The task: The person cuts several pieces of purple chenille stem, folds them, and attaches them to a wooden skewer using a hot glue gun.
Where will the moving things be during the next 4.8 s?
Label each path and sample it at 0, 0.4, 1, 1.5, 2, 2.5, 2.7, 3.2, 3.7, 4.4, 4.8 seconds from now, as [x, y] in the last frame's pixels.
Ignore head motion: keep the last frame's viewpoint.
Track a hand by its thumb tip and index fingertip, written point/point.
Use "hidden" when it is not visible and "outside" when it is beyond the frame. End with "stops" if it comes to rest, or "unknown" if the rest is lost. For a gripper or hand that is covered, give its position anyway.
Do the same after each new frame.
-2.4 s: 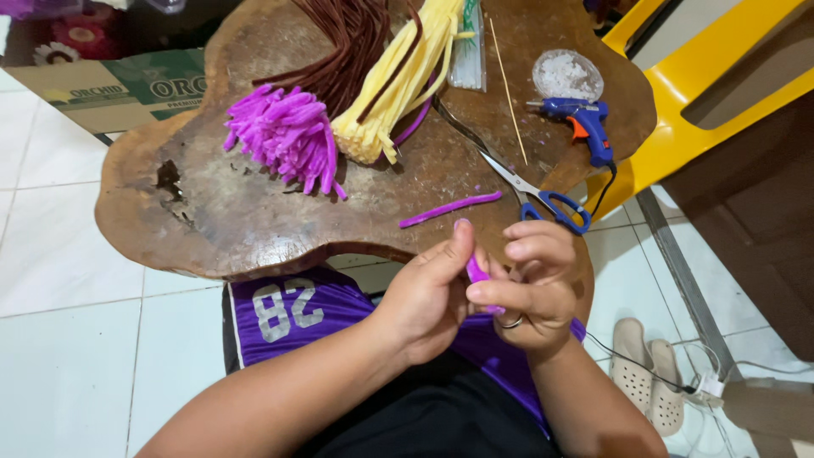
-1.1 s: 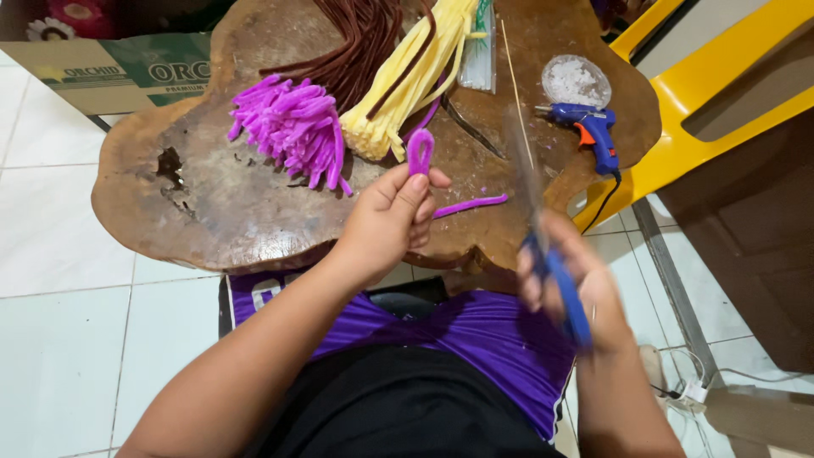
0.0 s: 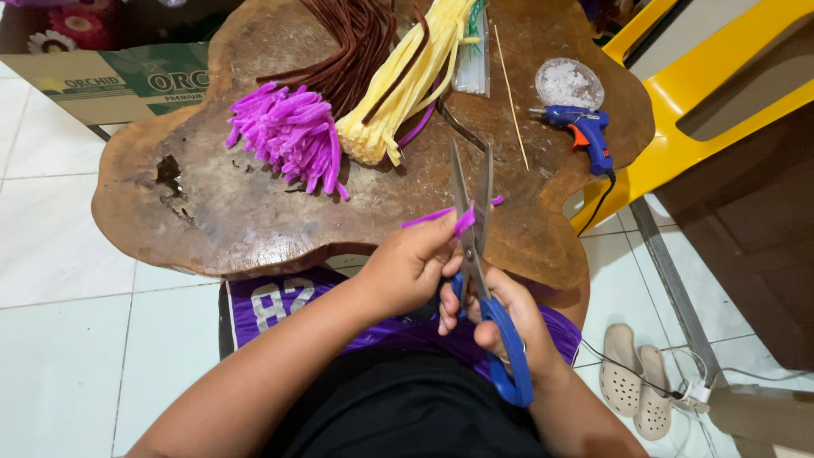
blue-handled scissors: [476, 267] [474, 268] [514, 254] [553, 202] [536, 199] stops
short purple chenille stem: [462, 225] [462, 229] [398, 134] hidden hidden hidden hidden hidden hidden hidden hidden
short purple chenille stem: [445, 212] [445, 212] [445, 212] [445, 212] [462, 208] [515, 236] [511, 260] [521, 261] [511, 258] [506, 255] [476, 247]
left hand: [435, 256]/[481, 216] [434, 258]/[479, 211] [394, 185]/[393, 109] [326, 141]/[314, 109] [434, 233]/[424, 217] [467, 277]/[492, 265] [470, 299]/[498, 304] [510, 302]/[522, 310] [497, 270]/[499, 265] [493, 264]/[497, 254] [480, 260]/[492, 273]
right hand: [487, 336]/[447, 272] [492, 342]/[448, 274] [498, 308]/[487, 245] [535, 233]/[566, 197] [523, 218]/[535, 202] [561, 206]/[544, 197] [570, 214]/[556, 202] [559, 231]/[555, 225] [502, 261]/[505, 253] [523, 241]/[513, 240] [476, 280]/[470, 290]

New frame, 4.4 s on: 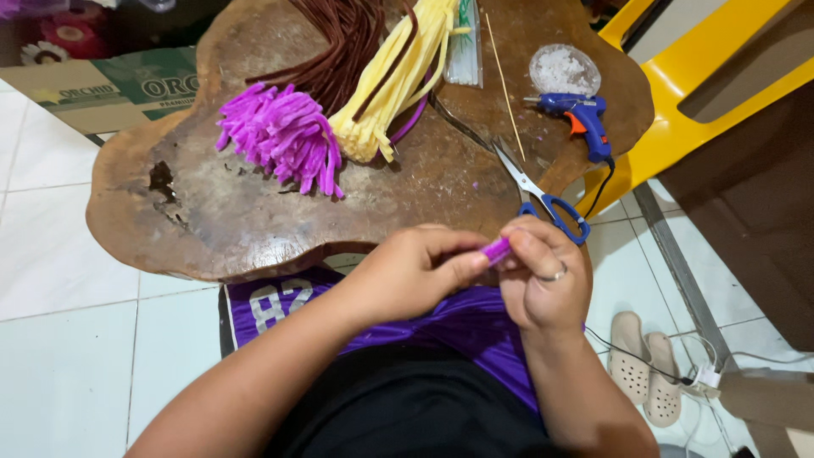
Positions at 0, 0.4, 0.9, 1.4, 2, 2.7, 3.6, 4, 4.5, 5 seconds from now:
blue-handled scissors: [534, 192] [534, 192] [531, 193] [479, 264] [475, 258] [474, 265] [555, 215] [541, 208] [543, 210] [545, 214]
short purple chenille stem: [495, 251] [464, 243] [435, 188] [410, 152] [447, 208] [455, 228] [291, 84] hidden hidden hidden
left hand: [487, 259]/[492, 248] [475, 255]/[489, 268] [448, 211]/[461, 217] [420, 177]/[435, 181] [426, 238]/[451, 230] [436, 263]/[448, 261] [291, 100]/[286, 130] [331, 141]/[321, 111] [326, 141]/[329, 129] [320, 121]/[325, 88]
right hand: [518, 235]/[508, 234] [471, 276]/[465, 287] [532, 234]/[548, 201] [519, 358]/[453, 261] [498, 334]/[450, 255] [495, 322]/[447, 267] [533, 252]/[542, 204] [523, 252]/[541, 203] [526, 248]/[548, 207] [529, 252]/[549, 209]

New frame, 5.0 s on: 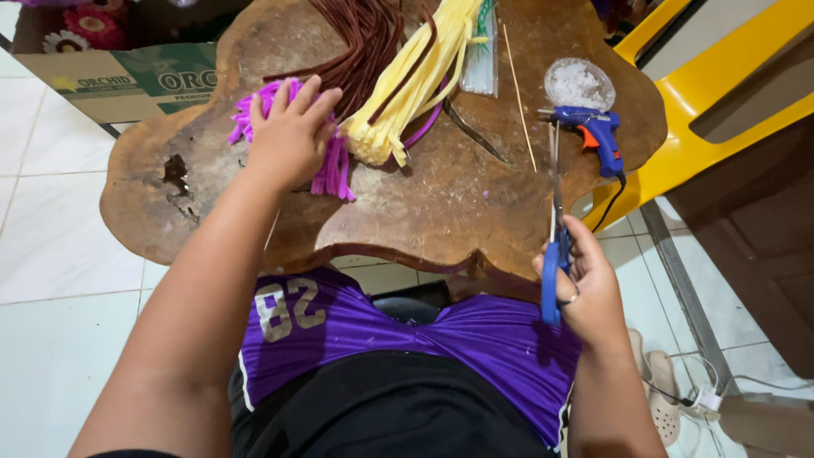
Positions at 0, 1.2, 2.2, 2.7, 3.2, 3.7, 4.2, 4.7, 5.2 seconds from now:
blue-handled scissors: [556, 225] [539, 200] [539, 200] [539, 200] [539, 200] [539, 200] [539, 200] [539, 200] [507, 218]
long purple chenille stem: [426, 127] [489, 174] [498, 276] [498, 273] [495, 277] [449, 330] [515, 278] [430, 198] [430, 120]
left hand: [335, 122]/[341, 89] [470, 233]/[478, 221] [466, 310]/[484, 276] [474, 296]/[483, 270] [474, 300]/[485, 274] [498, 273]/[503, 310] [478, 318]/[467, 342] [444, 230]/[465, 239] [432, 169]/[454, 169]
right hand: [537, 262]/[559, 221] [494, 198]/[487, 228] [532, 249]/[533, 234] [503, 269]/[496, 248] [497, 270]/[486, 258] [504, 251]/[486, 257] [575, 231]/[555, 225] [488, 260]/[488, 239] [520, 264]/[540, 212]

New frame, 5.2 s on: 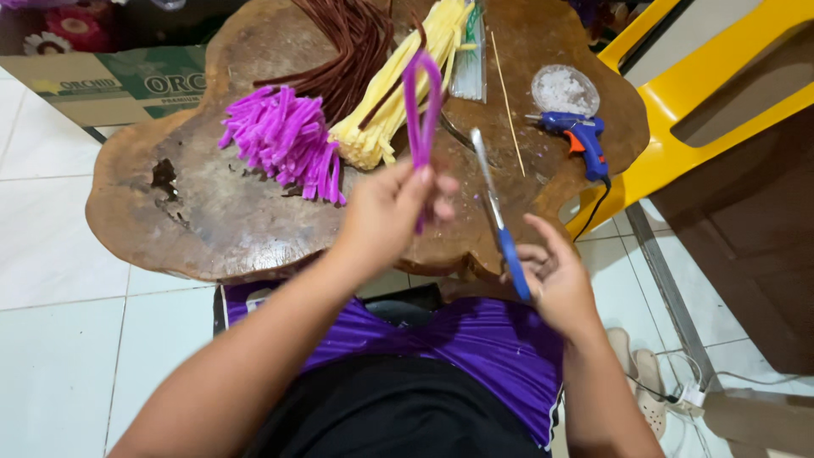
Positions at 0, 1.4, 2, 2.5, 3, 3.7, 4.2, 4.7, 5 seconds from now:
blue-handled scissors: [499, 223] [502, 260] [496, 269] [523, 207] [498, 207] stops
long purple chenille stem: [422, 127] [469, 216] [482, 225] [436, 163] [455, 147] [482, 177] [498, 187] [488, 223] [490, 236]
short purple chenille stem: hidden hidden hidden hidden hidden [486, 159] [428, 169] stops
left hand: [425, 175]/[446, 174] [447, 255]/[461, 235] [457, 260]/[474, 237] [426, 187]/[421, 190] [439, 167]/[428, 176] [468, 190]/[478, 182] [488, 209]/[503, 207] [487, 226]/[493, 223] [488, 238]/[493, 234]
right hand: [511, 267]/[530, 216] [498, 298]/[466, 251] [499, 319]/[469, 246] [518, 238]/[551, 195] [498, 218]/[510, 195] [467, 192]/[481, 162] [503, 178]/[498, 163] [498, 220]/[498, 205] [495, 239]/[491, 215]

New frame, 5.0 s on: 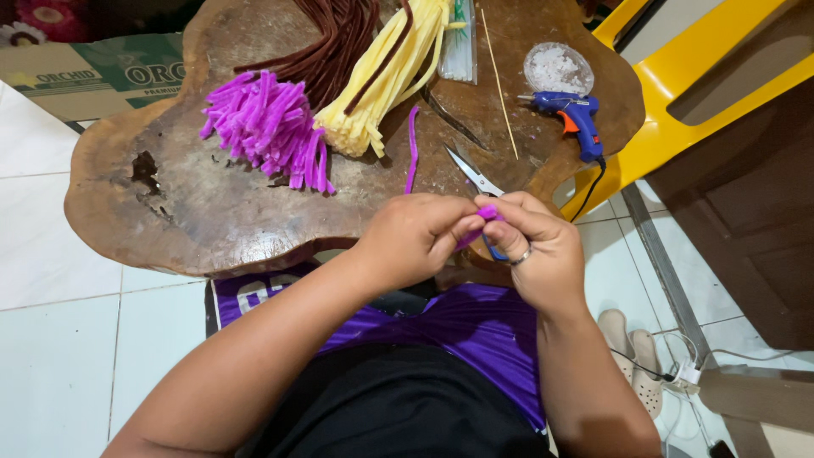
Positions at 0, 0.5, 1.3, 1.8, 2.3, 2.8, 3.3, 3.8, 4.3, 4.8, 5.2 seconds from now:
blue-handled scissors: [490, 190] [490, 190] [490, 190] [490, 190] [490, 191] [488, 257] [461, 261] [468, 258] [465, 267] [453, 264] [443, 266]
long purple chenille stem: [481, 220] [486, 236] [498, 245] [463, 221] [437, 201] [411, 177] [416, 165] [451, 199] [452, 210] [449, 215] [440, 222]
left hand: [479, 222]/[484, 218] [480, 238]/[482, 241] [480, 262]/[480, 282] [473, 232]/[494, 244] [438, 207]/[466, 214] [412, 187]/[433, 192] [415, 188]/[428, 200] [428, 232]/[457, 187] [426, 244]/[453, 198] [422, 250]/[450, 204] [418, 260]/[444, 213]
right hand: [486, 223]/[481, 198] [486, 237]/[479, 210] [536, 215]/[511, 221] [473, 279]/[467, 269] [501, 229]/[510, 185] [482, 329]/[470, 255] [480, 330]/[433, 267] [479, 316]/[438, 256] [484, 321]/[432, 269] [472, 309]/[427, 272] [467, 303]/[420, 275]

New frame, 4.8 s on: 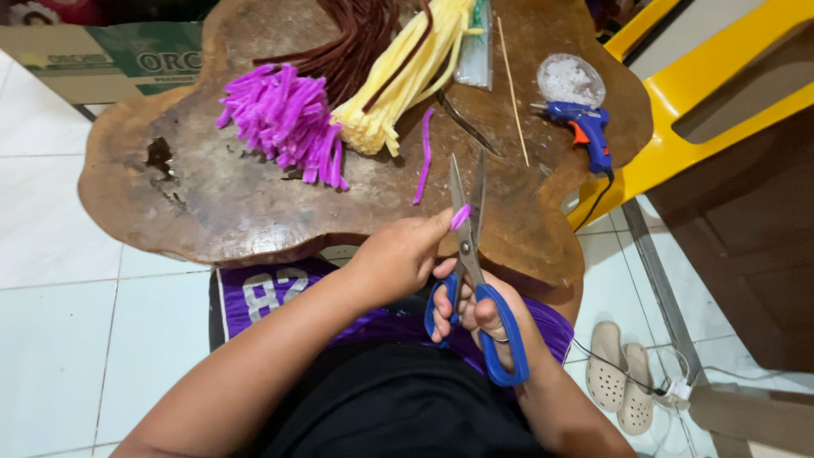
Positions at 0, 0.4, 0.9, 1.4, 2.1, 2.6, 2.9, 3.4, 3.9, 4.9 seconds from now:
blue-handled scissors: [471, 263] [460, 265] [522, 248] [514, 234] [522, 191] stops
long purple chenille stem: [459, 218] [450, 223] [339, 100] hidden hidden hidden hidden hidden hidden hidden
short purple chenille stem: [426, 155] [426, 155] [426, 155] [426, 155] [507, 203] [490, 236] [493, 232] [497, 248] [493, 253] [450, 210]
left hand: [430, 251]/[461, 206] [426, 260]/[454, 215] [346, 131]/[335, 80] [332, 137]/[332, 130] [474, 261]/[492, 245] [473, 248]/[497, 233] [483, 251]/[494, 236] [473, 262]/[479, 258] [499, 270]/[503, 245] [463, 212]/[483, 224]
right hand: [483, 310]/[436, 272] [477, 304]/[429, 275] [535, 283]/[483, 241] [495, 266]/[521, 220] [506, 181]/[483, 189] [506, 211]/[487, 209] [499, 227]/[486, 214] [487, 250]/[477, 233] [519, 233]/[499, 234] [522, 221]/[534, 193]

